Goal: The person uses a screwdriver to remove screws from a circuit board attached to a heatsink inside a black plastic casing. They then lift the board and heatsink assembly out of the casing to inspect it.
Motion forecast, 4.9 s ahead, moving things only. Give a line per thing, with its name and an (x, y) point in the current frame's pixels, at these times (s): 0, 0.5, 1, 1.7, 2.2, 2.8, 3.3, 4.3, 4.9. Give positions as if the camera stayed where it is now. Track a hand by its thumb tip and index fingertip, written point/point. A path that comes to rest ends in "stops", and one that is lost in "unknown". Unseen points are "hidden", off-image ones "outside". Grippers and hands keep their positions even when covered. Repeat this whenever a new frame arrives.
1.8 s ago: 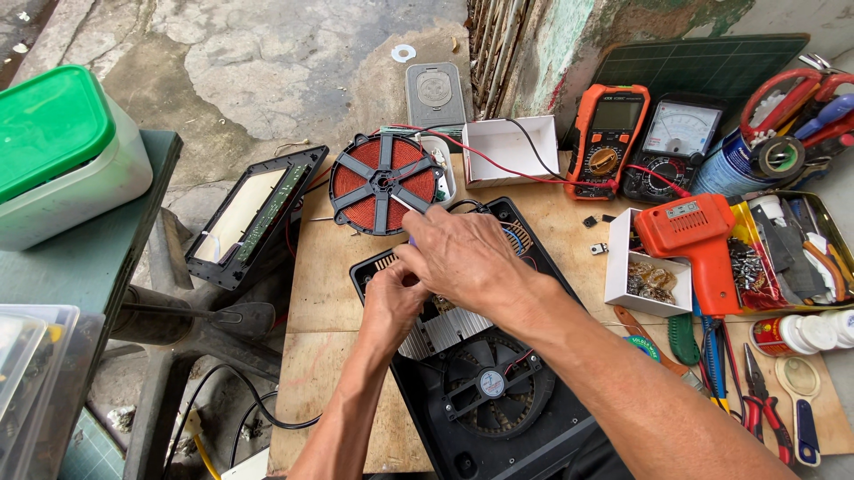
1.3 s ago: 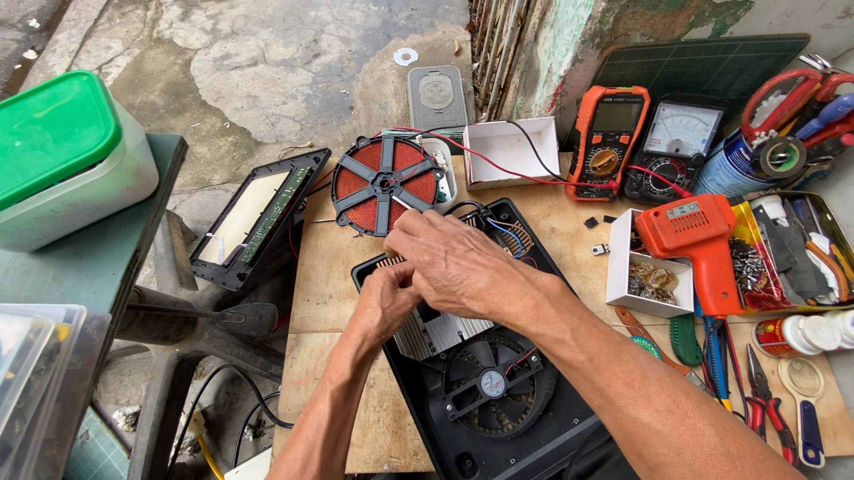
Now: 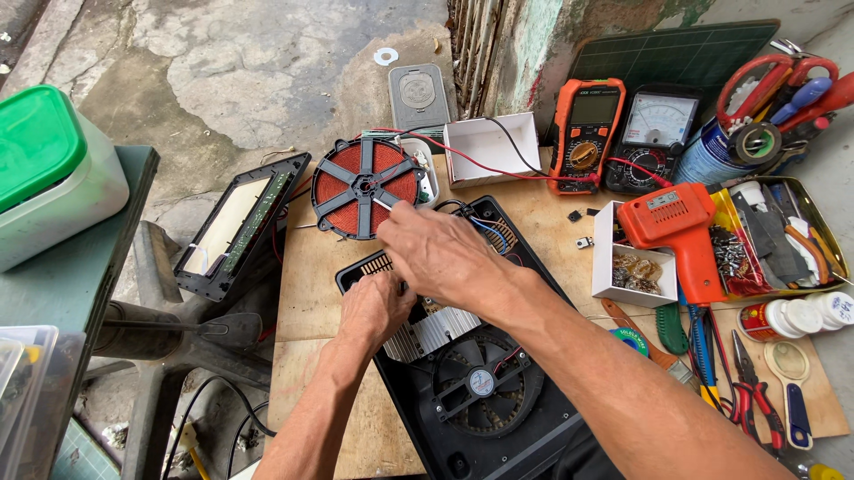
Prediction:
purple-handled screwdriver: hidden hidden hidden (475, 223) (544, 237) (622, 246) (754, 192) (685, 172) (763, 145)
left hand: (410, 289)/(398, 305) (414, 288)/(403, 294) (420, 291)/(405, 296) (419, 286)/(419, 283) (478, 290)/(463, 266) (506, 266)/(505, 260) (447, 268)/(451, 259) (352, 317)/(355, 322) (580, 260)/(573, 255)
right hand: (391, 244)/(388, 247) (395, 257)/(388, 244) (384, 236)/(394, 240) (467, 214)/(462, 213) (549, 220)/(543, 216) (634, 207)/(644, 203) outside/(853, 183) (774, 151)/(770, 172) (817, 154)/(783, 159)

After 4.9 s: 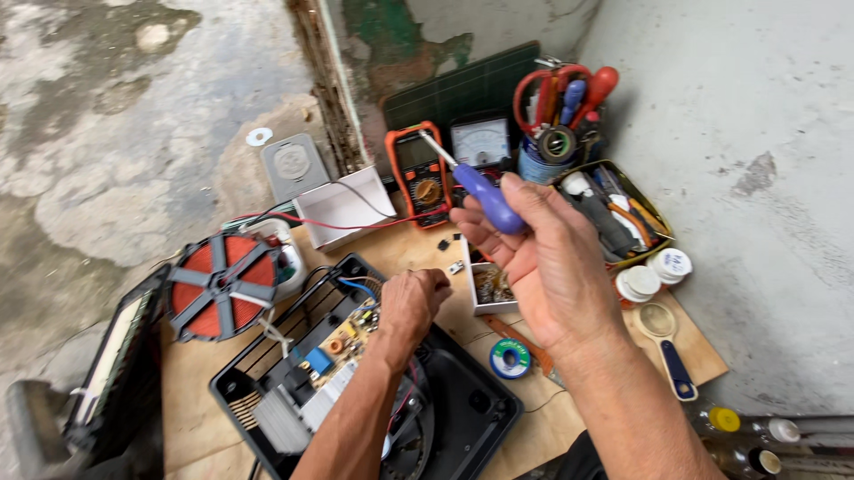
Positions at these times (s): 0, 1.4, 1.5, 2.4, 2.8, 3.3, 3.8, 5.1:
purple-handled screwdriver: (474, 184) (530, 170) (525, 172) (487, 397) (468, 389) (480, 398) (491, 406) (484, 371)
left hand: (451, 291)/(445, 287) (430, 313)/(415, 327) (423, 315)/(420, 311) (290, 447)/(264, 420) (290, 449)/(268, 423) (289, 401)/(273, 381) (305, 393)/(287, 371) (289, 378)/(295, 374)
right hand: (508, 184)/(498, 190) (537, 173)/(526, 180) (531, 176)/(527, 181) (517, 395)/(507, 385) (509, 400)/(494, 378) (526, 422)/(510, 389) (522, 419)/(514, 381) (519, 393)/(531, 368)

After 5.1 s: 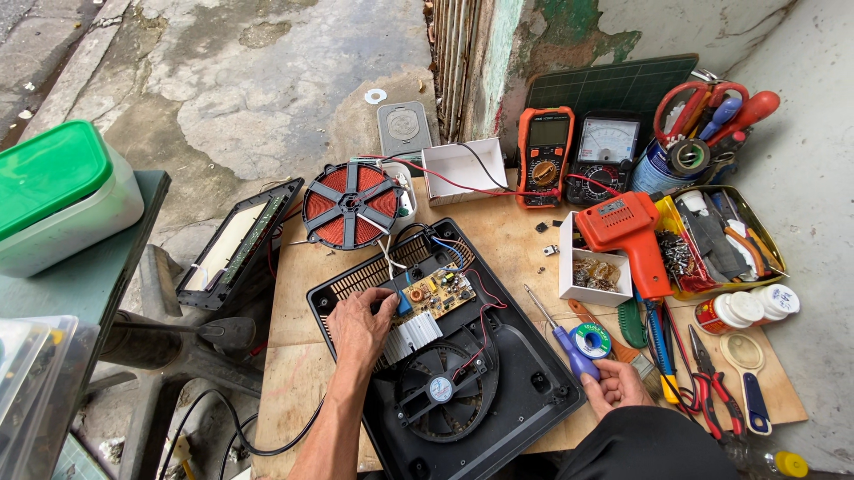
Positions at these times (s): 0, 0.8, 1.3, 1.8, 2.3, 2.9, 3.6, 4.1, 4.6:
left hand: (392, 296)/(393, 297) (391, 294)/(392, 296) (391, 294)/(392, 295) (392, 293)/(392, 294) (392, 294)/(392, 294) (390, 294)/(393, 293) (355, 314)/(342, 290) (357, 399)/(363, 407) (369, 406)/(373, 404)

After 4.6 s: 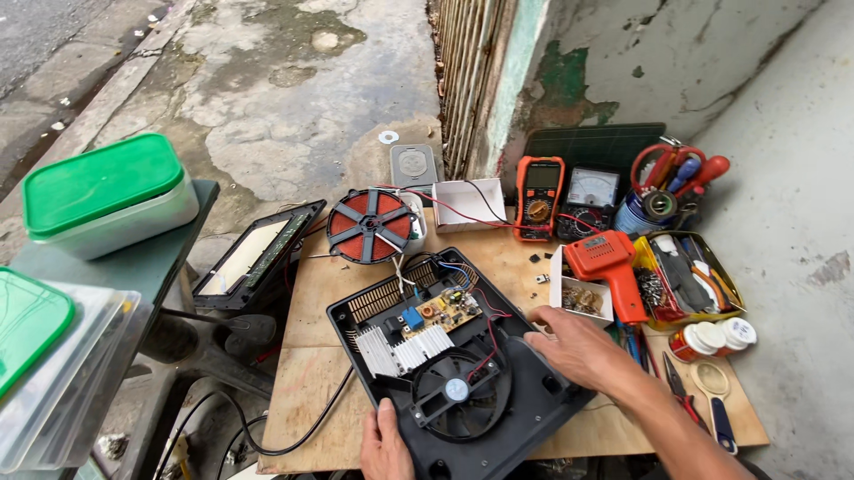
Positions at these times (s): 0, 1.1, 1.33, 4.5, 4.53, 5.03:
black plastic casing with circuit board and fan: (454, 360) (449, 374) (450, 376) (451, 413) (451, 413) (438, 421)
left hand: (382, 404)/(382, 407) (368, 423)/(374, 423) (367, 423)/(374, 420) unknown
right hand: (530, 335)/(531, 322) (524, 327)/(513, 310) (529, 334)/(519, 317) (502, 351)/(496, 327) (499, 351)/(491, 328) (478, 336)/(472, 309)

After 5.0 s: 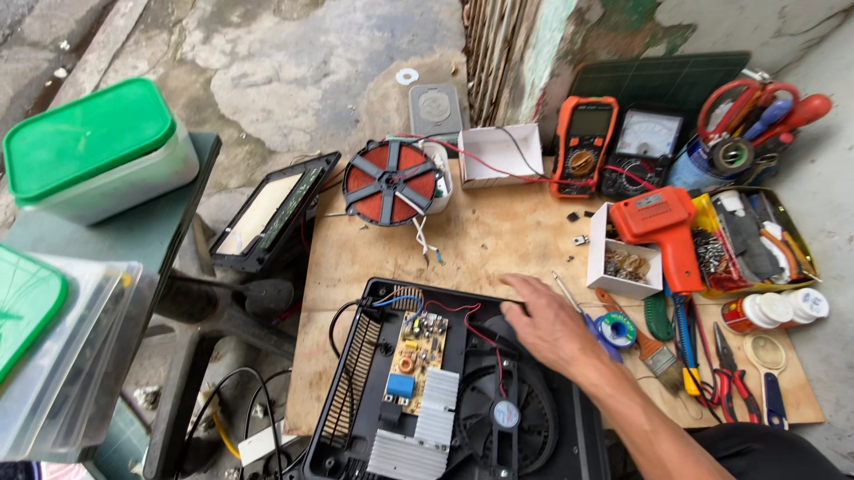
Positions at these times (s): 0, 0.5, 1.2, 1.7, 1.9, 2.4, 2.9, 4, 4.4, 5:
purple-handled screwdriver: (591, 324) (591, 324) (591, 324) (591, 324) (591, 324) (657, 344) (482, 261) (429, 229) stops
black plastic casing with circuit board and fan: (460, 393) (470, 379) (470, 349) (468, 342) stops
right hand: (507, 310)/(500, 278) (532, 347)/(523, 325) (659, 311)/(645, 287) (634, 337)/(631, 335) (599, 361)/(612, 338) (650, 344)/(658, 323) (519, 236)/(521, 208) (442, 238)/(444, 223) stops

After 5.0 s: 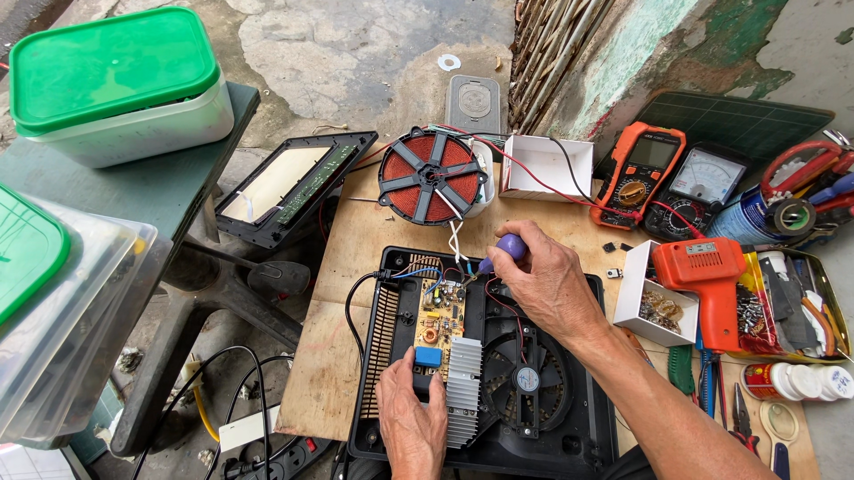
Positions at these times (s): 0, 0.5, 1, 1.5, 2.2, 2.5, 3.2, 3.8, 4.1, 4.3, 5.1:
purple-handled screwdriver: (499, 256) (496, 256) (494, 256) (492, 256) (501, 247) (492, 250) (506, 271) (514, 277) (539, 276) (592, 258) (673, 265)
left hand: (435, 377)/(407, 350) (435, 377)/(408, 350) (440, 351)/(417, 319) (500, 271)/(496, 258) (500, 272)/(482, 261) (490, 273)/(483, 266) (462, 290)/(459, 291) (475, 299)/(467, 285) (478, 286)/(474, 285) (462, 285)/(462, 282) (454, 279)/(456, 281)
right hand: (495, 254)/(500, 241) (483, 261)/(502, 251) (500, 277)/(486, 281) (495, 265)/(486, 253) (487, 252)/(491, 246) (490, 256)/(487, 246) (507, 269)/(494, 253) (528, 280)/(524, 277) (555, 276)/(541, 274) (600, 266)/(591, 256) (678, 267)/(677, 254)

